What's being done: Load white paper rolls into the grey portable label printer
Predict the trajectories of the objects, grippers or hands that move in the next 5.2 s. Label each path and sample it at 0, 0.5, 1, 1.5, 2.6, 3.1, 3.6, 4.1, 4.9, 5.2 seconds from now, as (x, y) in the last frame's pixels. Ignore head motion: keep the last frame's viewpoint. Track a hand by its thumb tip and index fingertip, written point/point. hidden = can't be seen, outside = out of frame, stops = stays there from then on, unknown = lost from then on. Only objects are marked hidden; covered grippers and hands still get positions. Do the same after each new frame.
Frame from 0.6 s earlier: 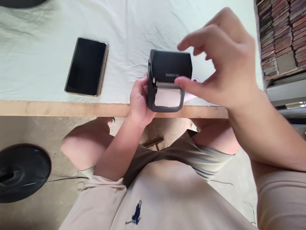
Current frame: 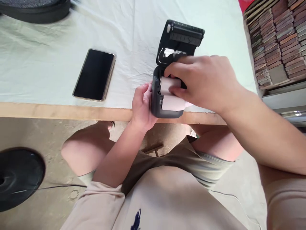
white paper roll with wide black core: (170, 86) (205, 61) (213, 77) (203, 80) hidden hidden hidden hidden (211, 80) (211, 80)
white paper roll with narrow core: (191, 95) (191, 95) (191, 95) (191, 95) (215, 83) (172, 77) (166, 88) (169, 88) (173, 102) (172, 101)
left hand: (143, 73)/(159, 83) (146, 73)/(162, 81) (150, 73)/(161, 83) (146, 76)/(156, 83) (140, 82)/(158, 79) (144, 81)/(159, 79) (157, 82)/(161, 79) (168, 94)/(160, 80) (154, 81)/(158, 79) (153, 83)/(156, 79)
right hand: (174, 90)/(172, 82) (200, 79)/(198, 52) (205, 82)/(211, 72) (197, 86)/(196, 79) (205, 89)/(209, 74) (174, 88)/(162, 70) (169, 103)/(168, 104) (176, 41)/(169, 40) (172, 89)/(167, 71) (174, 100)/(174, 68)

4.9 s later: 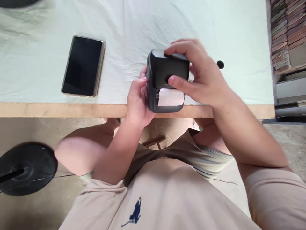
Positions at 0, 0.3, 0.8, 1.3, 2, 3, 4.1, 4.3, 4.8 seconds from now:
grey portable label printer: (166, 83) (167, 81) (166, 82) (161, 81) (158, 80) (163, 82) stops
white paper roll with wide black core: (217, 67) (217, 67) (217, 67) (217, 67) (217, 67) (174, 61) (166, 79) (163, 77) (166, 93)
white paper roll with narrow core: (170, 95) (170, 94) (167, 71) (241, 47) (194, 82) stops
left hand: (147, 70)/(152, 68) (148, 73)/(149, 68) (147, 73)/(149, 69) (144, 73)/(147, 69) (136, 78)/(143, 78) (146, 72)/(150, 66) (164, 84)/(155, 67) (164, 85)/(154, 66) (143, 74)/(151, 64)
right hand: (168, 80)/(162, 56) (171, 93)/(170, 52) (172, 74)/(172, 68) (229, 68)/(231, 34) (213, 74)/(227, 50) (179, 76)/(157, 44) (173, 80)/(173, 73) (191, 27)/outside (162, 78)/(152, 60)

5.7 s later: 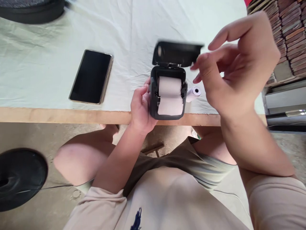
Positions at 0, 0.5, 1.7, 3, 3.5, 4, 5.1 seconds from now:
grey portable label printer: (168, 93) (170, 95) (161, 95) (171, 94) (167, 95) (170, 94) (168, 98)
white paper roll with wide black core: (170, 87) (174, 85) (205, 85) stops
white paper roll with narrow core: (194, 94) hidden (191, 94) (202, 58) (165, 80) (166, 87) (159, 108)
left hand: (146, 83)/(153, 81) (149, 83)/(158, 78) (138, 84)/(158, 79) (151, 82)/(160, 76) (151, 80)/(159, 75) (173, 99)/(160, 77) (157, 84)/(160, 90)
right hand: (199, 56)/(202, 61) (181, 91)/(170, 78) (186, 99)/(182, 86) (192, 89)/(189, 69) (182, 81)/(175, 87) (193, 63)/(207, 28) (180, 96)/(178, 75)

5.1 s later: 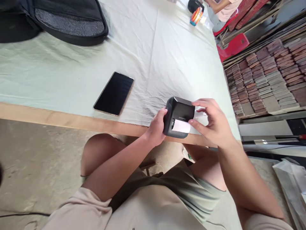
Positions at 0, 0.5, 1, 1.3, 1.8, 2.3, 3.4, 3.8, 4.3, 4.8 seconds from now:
white paper roll with wide black core: (201, 111) (201, 111) (201, 111) (201, 111) (201, 111) (201, 111) (210, 110) (184, 110) (183, 113) (181, 126)
white paper roll with narrow core: (181, 126) (184, 110) (184, 110) (244, 110) (219, 116) stops
left hand: (171, 106)/(172, 111) (172, 105)/(174, 111) (179, 108)/(175, 111) (178, 107)/(176, 111) (177, 105)/(178, 106) (176, 105)/(180, 105) (175, 104)/(176, 110) (176, 104)/(176, 109) (183, 119)/(176, 110) (178, 113)/(173, 108)
right hand: (188, 118)/(189, 104) (209, 98)/(208, 101) (183, 113)/(178, 108) (232, 111)/(228, 103) (210, 119)/(219, 112) unknown

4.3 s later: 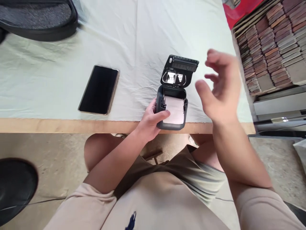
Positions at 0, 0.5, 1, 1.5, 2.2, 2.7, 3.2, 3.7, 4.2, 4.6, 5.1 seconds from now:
white paper roll with wide black core: (174, 105) (172, 119) (174, 120) (173, 102) (209, 97) (192, 96) stops
white paper roll with narrow core: (219, 101) (219, 101) (219, 101) (219, 101) (219, 101) (219, 101) (225, 96) (244, 92) (174, 100) (171, 106) (171, 118)
left hand: (174, 112)/(168, 101) (166, 106)/(164, 100) (162, 101)/(164, 99) (163, 100)/(163, 101) (163, 97)/(166, 100) (166, 98)/(165, 97) (160, 96)/(168, 91) (170, 99)/(167, 99) (164, 97)/(165, 99) (175, 112)/(167, 99) (168, 106)/(166, 97)
right hand: (192, 87)/(196, 71) (172, 105)/(171, 89) (176, 115)/(176, 93) (178, 98)/(176, 96) (203, 99)/(207, 93) (215, 100)/(227, 89) (214, 97)/(226, 87) (211, 99)/(220, 78) (180, 100)/(176, 102) (182, 98)/(183, 89) (170, 108)/(165, 93)

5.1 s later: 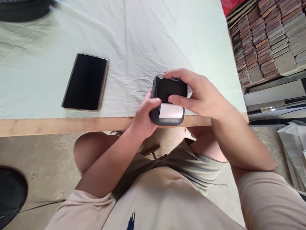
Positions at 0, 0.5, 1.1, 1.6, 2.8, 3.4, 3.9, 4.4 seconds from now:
white paper roll with wide black core: (190, 87) (190, 87) (190, 87) (190, 87) (194, 85) (179, 83) (172, 92) (170, 98)
white paper roll with narrow core: (171, 110) (170, 113) (172, 93) (219, 78) hidden hidden hidden hidden
left hand: (167, 97)/(163, 88) (155, 89)/(160, 91) (154, 86)/(162, 90) (152, 87)/(162, 89) (148, 80)/(160, 89) (155, 85)/(161, 87) (159, 87)/(161, 91) (172, 103)/(162, 89)
right hand: (168, 100)/(163, 83) (176, 106)/(171, 85) (178, 91)/(176, 89) (212, 89)/(220, 66) (186, 90)/(198, 65) (184, 93)/(169, 70) (171, 92)/(168, 91) (184, 93)/(182, 97)

